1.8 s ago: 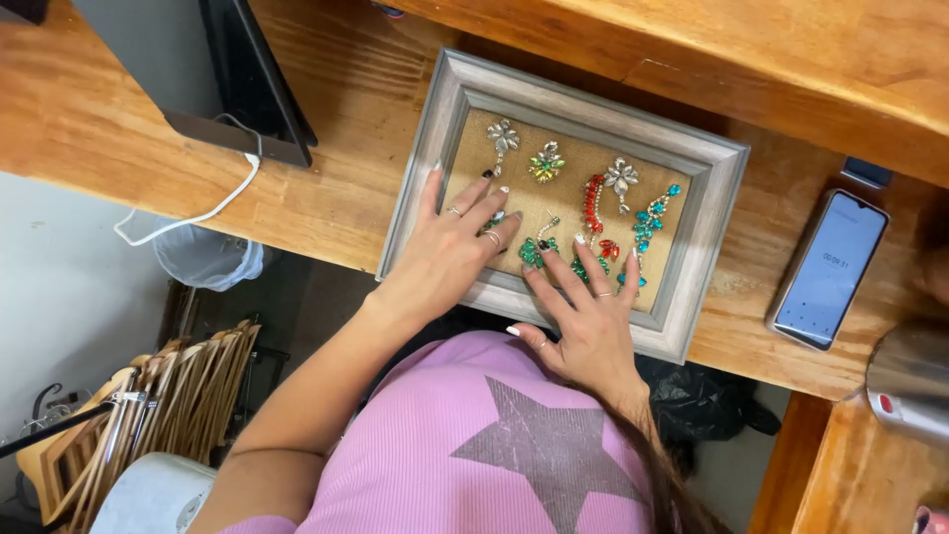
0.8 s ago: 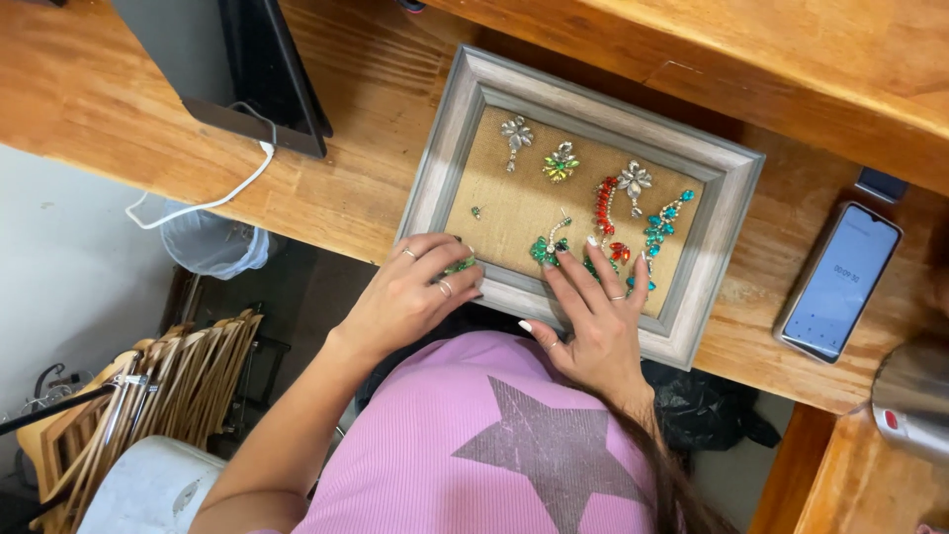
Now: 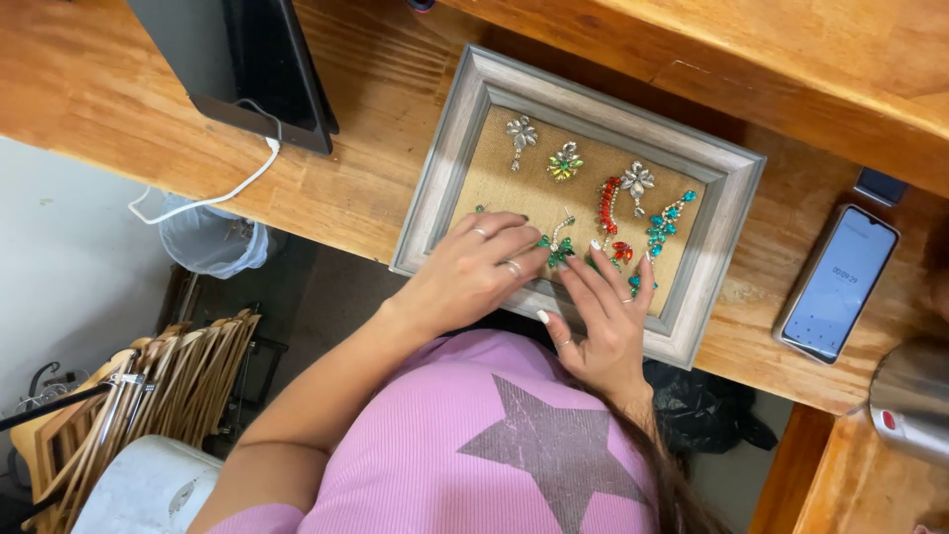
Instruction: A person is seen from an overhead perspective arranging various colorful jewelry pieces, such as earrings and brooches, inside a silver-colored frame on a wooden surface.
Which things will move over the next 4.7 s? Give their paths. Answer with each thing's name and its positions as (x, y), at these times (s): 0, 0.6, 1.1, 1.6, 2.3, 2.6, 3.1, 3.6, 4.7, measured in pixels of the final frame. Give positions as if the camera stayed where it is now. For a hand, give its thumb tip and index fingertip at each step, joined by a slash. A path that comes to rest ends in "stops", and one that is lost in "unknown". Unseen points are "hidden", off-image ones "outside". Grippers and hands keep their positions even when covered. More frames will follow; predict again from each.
silver flower drop earring: (520, 136) (520, 136) (520, 136) (520, 136) (520, 136) (520, 136) (520, 136) (532, 139) (453, 138)
green fan earring: (556, 248) (561, 233) (526, 307) (522, 300) (524, 292) stops
green fan earring: (596, 261) (592, 269) (592, 271) (580, 287) (564, 308) (574, 308) stops
left hand: (542, 267)/(550, 254) (548, 266)/(568, 252) (511, 318)/(564, 291) (515, 314)/(532, 301) (477, 220)/(479, 210) (476, 216)/(479, 212) (429, 212)/(423, 205) (519, 172)/(538, 157) (490, 198)/(490, 136)
right hand: (538, 314)/(559, 272) (578, 277)/(594, 255) (578, 275)/(594, 257) (591, 278)/(591, 271) (572, 311)/(571, 301) (618, 239)/(627, 224) (589, 237)/(597, 208) (588, 235)/(588, 211) (617, 218)/(616, 209)

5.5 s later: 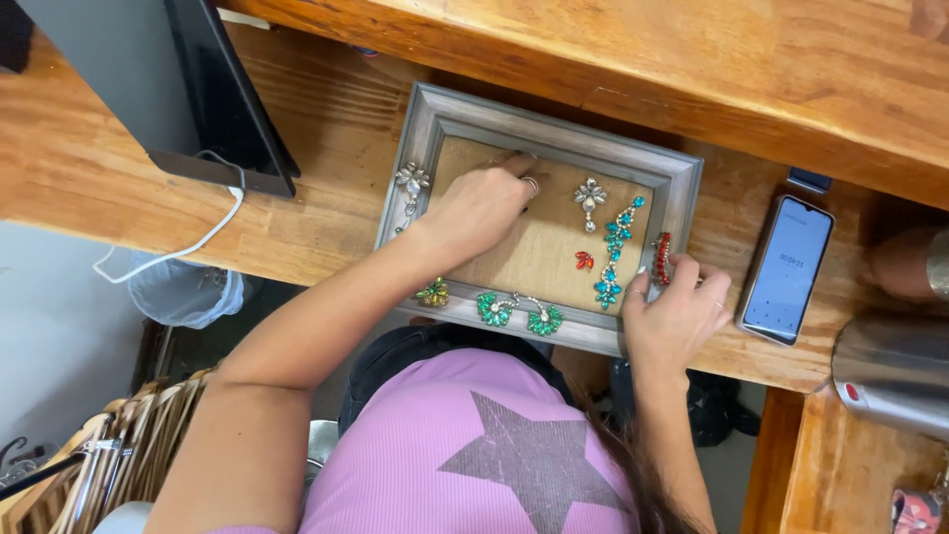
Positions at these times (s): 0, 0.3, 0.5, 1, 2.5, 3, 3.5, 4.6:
silver flower drop earring: (590, 199) (590, 199) (590, 199) (590, 199) (590, 199) (582, 197) (604, 203) (615, 161)
yellow-green crystal earring: hidden hidden hidden (507, 175) (506, 126) stops
red curved ear cuff: (663, 258) (659, 238) (646, 246) stops
teal drop earring: (621, 227) (621, 227) (621, 227) (621, 227) (621, 227) (621, 227) (621, 227) (605, 204)
left hand: (515, 203)/(523, 197) (524, 177)/(523, 168) (517, 189)/(515, 185) (493, 196)/(509, 170) (483, 276)/(483, 276) (475, 288)/(472, 292) (475, 289)/(472, 292) (492, 292)/(490, 296)
right hand: (646, 281)/(673, 264) (607, 283)/(652, 243) (605, 283)/(641, 245) (577, 269)/(569, 251) (608, 250)/(617, 237) (579, 203)/(589, 186) (621, 197)/(620, 185) (603, 221)/(618, 216)

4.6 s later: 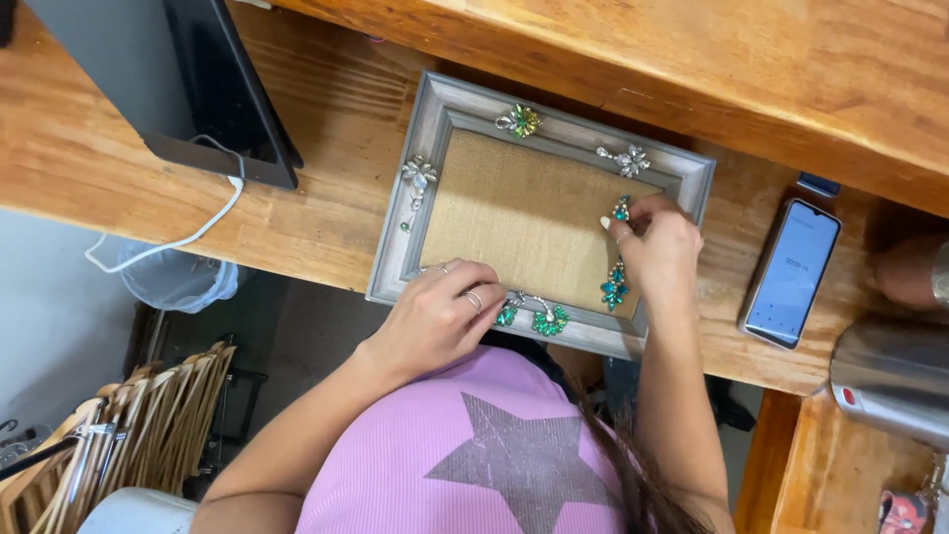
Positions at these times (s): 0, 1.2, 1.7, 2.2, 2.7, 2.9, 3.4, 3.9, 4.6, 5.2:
red curved ear cuff: (663, 259) (663, 259) (663, 259) (663, 259) (663, 259) (663, 259) (661, 246) (635, 211) (645, 213) (645, 213)
teal drop earring: (621, 211) (500, 286) (456, 265) (448, 252) (415, 250) (414, 253) (426, 261) (423, 265) (419, 271) (419, 271)
teal drop earring: (614, 285) (613, 272) (619, 339) (627, 330) stops
left hand: (501, 297)/(499, 300) (487, 264)/(498, 252) (453, 254)/(444, 218) (448, 245)/(438, 213) (405, 238)/(409, 223) (397, 237)/(403, 225) (456, 256)/(439, 230) (428, 206)/(436, 169) (422, 212)/(433, 177) (431, 203)/(437, 171)
right hand: (613, 223)/(627, 218) (607, 269)/(623, 265) (605, 337)/(602, 333) (618, 325)/(613, 316) (645, 306)/(645, 304) (690, 291)/(693, 287) (657, 256)/(671, 242) (641, 208)/(653, 189) (595, 264)/(601, 238) (580, 285)/(582, 269)

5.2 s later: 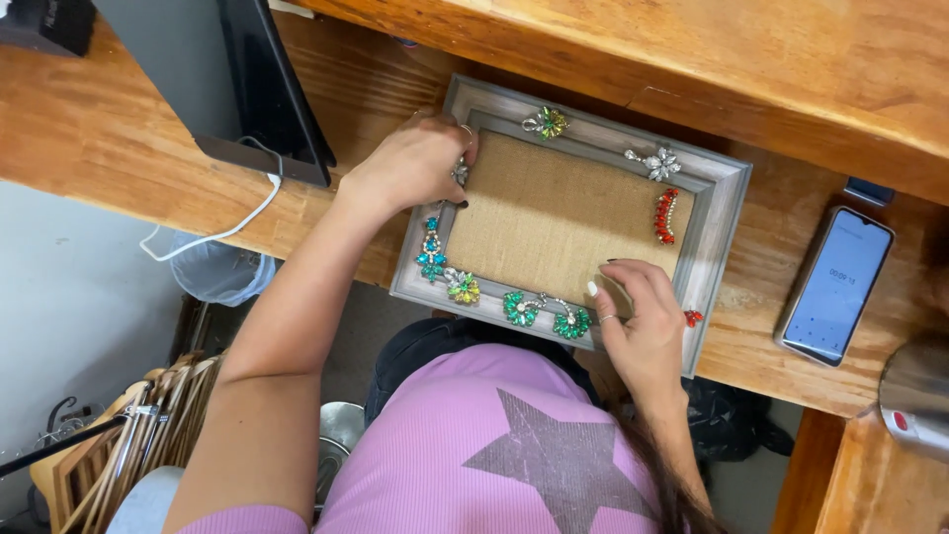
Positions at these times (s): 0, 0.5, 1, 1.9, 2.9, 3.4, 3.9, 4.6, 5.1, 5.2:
silver flower drop earring: (460, 174) (443, 183) (508, 144) (506, 170) (496, 180) stops
silver flower drop earring: (658, 163) (658, 163) (658, 163) (658, 163) (583, 200) (550, 170) (549, 186) (547, 201) (536, 199) (533, 201)
left hand: (455, 202)/(462, 170) (438, 198)/(444, 184) (495, 137)/(515, 126) (510, 181)/(520, 157) (503, 211)/(501, 146) (490, 229)/(494, 162) (527, 225)/(523, 187) (551, 174)/(560, 168) (540, 171)/(552, 161) (538, 180)/(548, 164)
right hand: (602, 287)/(604, 270) (599, 288)/(604, 274) (600, 294)/(602, 274) (681, 228)/(689, 211) (595, 200)/(585, 184) (558, 166)/(553, 143) (557, 185)/(559, 161) (560, 220)/(575, 206) (561, 226)/(570, 201) (565, 230)/(574, 211)

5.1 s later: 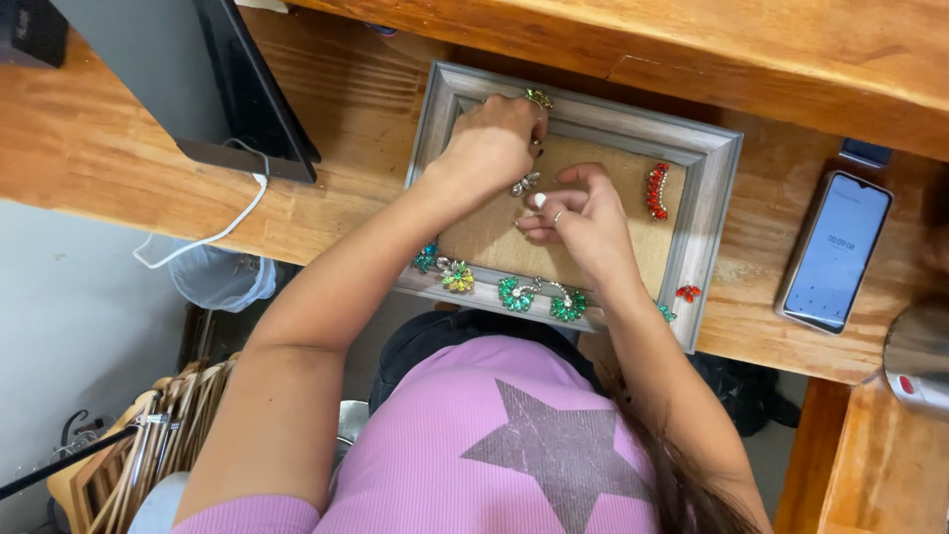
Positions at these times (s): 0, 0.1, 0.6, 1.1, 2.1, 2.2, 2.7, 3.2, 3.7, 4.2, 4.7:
green fan earring: (516, 294) (516, 294) (516, 294) (522, 295) (590, 163) (592, 160) (585, 171) (588, 180) (572, 174) stops
green fan earring: (568, 304) (568, 304) (562, 307) (569, 305) (617, 159) (613, 159) (612, 184) stops
teal drop earring: (666, 311) (666, 311) (666, 311) (666, 311) (666, 311) (666, 311) (666, 311) (666, 311) (630, 312) (625, 303) (613, 263)
left hand: (526, 153)/(539, 143) (525, 163)/(535, 146) (512, 242)/(513, 232) (514, 302)/(510, 277) (586, 164)/(598, 154) (586, 163)/(598, 153) (555, 168)/(575, 152) (558, 181)/(573, 174) (527, 278)/(532, 251) (496, 212)/(501, 182) (414, 231)/(415, 208)
right hand: (551, 208)/(559, 182) (555, 212)/(563, 192) (547, 280)/(541, 272) (575, 314)/(585, 295) (643, 157)/(646, 149) (641, 154)/(641, 147) (641, 178)/(634, 172) (641, 182)/(640, 176) (614, 321)/(610, 299) (615, 313)/(620, 296) (622, 246)/(636, 233)

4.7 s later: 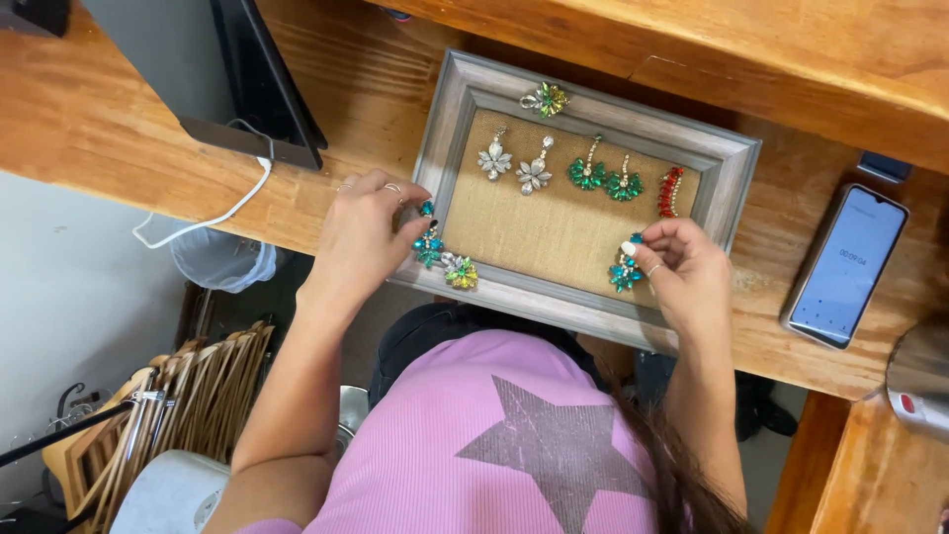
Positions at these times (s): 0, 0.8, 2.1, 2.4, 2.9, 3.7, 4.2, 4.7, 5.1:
small red earring: (693, 300) (693, 300) (693, 300) (687, 299) (687, 287) (661, 246) stops
teal drop earring: (429, 239) (424, 242) (598, 258) stops
left hand: (421, 222)/(423, 198) (420, 224)/(419, 209) (605, 237)/(615, 227) (588, 249)/(604, 214) (489, 240)/(481, 223) (447, 240)/(447, 217) (456, 287)/(440, 245) (464, 293)/(458, 282) (453, 270)/(446, 273)
right hand: (633, 247)/(649, 235) (643, 250)/(653, 239) (710, 285)/(728, 275) (698, 298)/(718, 286) (700, 288)/(706, 284) (678, 244)/(677, 240) (664, 260)/(669, 255) (623, 264)/(623, 258) (617, 275)/(616, 270)

